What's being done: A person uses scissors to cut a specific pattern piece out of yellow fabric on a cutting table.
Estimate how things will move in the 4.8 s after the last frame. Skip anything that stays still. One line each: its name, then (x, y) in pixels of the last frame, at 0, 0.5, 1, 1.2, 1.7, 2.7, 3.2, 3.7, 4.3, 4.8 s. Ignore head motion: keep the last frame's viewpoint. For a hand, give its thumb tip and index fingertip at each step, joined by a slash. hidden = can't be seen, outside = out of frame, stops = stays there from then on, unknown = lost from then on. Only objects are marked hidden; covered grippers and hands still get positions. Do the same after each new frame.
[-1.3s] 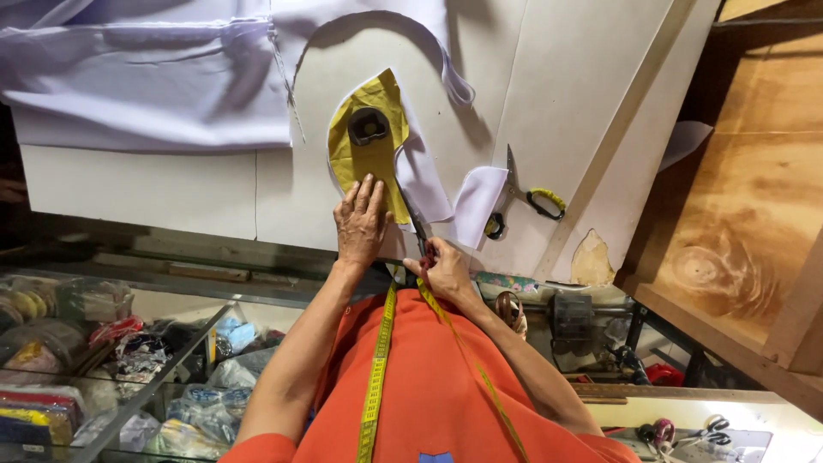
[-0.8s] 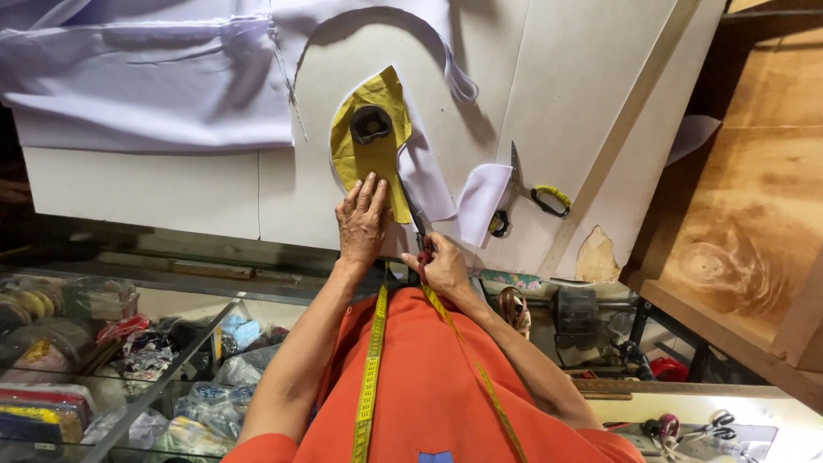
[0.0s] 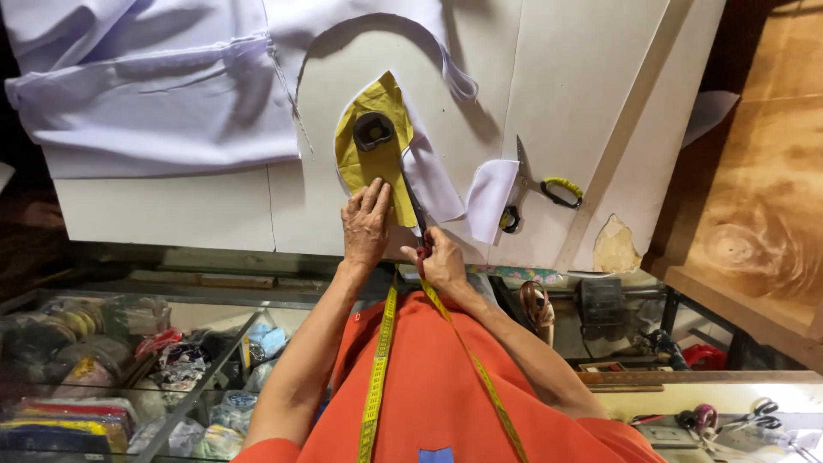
red-handled scissors: (420, 226) (420, 219) (408, 209) (405, 207) (402, 199) (404, 204) (403, 204) (406, 198) (394, 204) (388, 200)
yellow fabric pattern piece: (374, 154) (381, 168) (378, 160) (378, 157) (378, 158) (383, 167) (383, 170) (385, 171) (382, 169) (381, 165)
left hand: (390, 208)/(388, 185) (400, 145)/(401, 141) (397, 127)/(409, 122) (395, 125)/(410, 121) (394, 123)/(410, 119) (392, 134)/(408, 123) (391, 137)/(406, 124) (390, 139)/(405, 125) stops
right hand: (403, 250)/(423, 246) (405, 251)/(423, 242) (396, 242)/(411, 238) (391, 239)/(404, 239) (386, 232)/(395, 219) (375, 229)/(395, 228) (376, 234)/(394, 227) (383, 232)/(398, 225) (366, 223)/(379, 223) (356, 213)/(372, 216)

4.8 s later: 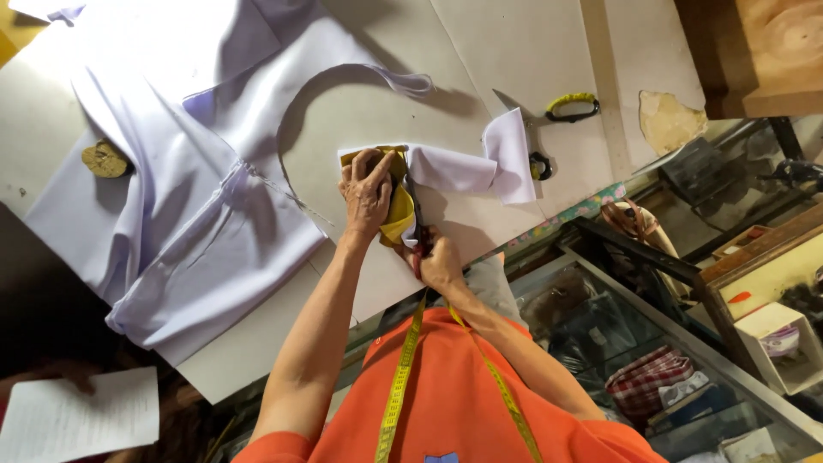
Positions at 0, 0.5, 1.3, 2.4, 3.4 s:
red-handled scissors: (418, 229) (414, 232) (420, 219) (587, 129) (592, 154)
black fabric weight: (374, 168) (375, 173) (377, 171) (357, 194) (357, 194)
lavender fabric strip: (453, 170) (453, 170) (453, 170) (453, 170) (429, 153)
left hand: (387, 180)/(393, 155) (388, 181)/(394, 155) (397, 182)/(395, 158) (396, 328)/(383, 306) unknown
right hand: (400, 255)/(416, 248) (392, 247)/(408, 248) (412, 249)/(424, 238) (546, 165)/(564, 135) (454, 157)/(450, 145)

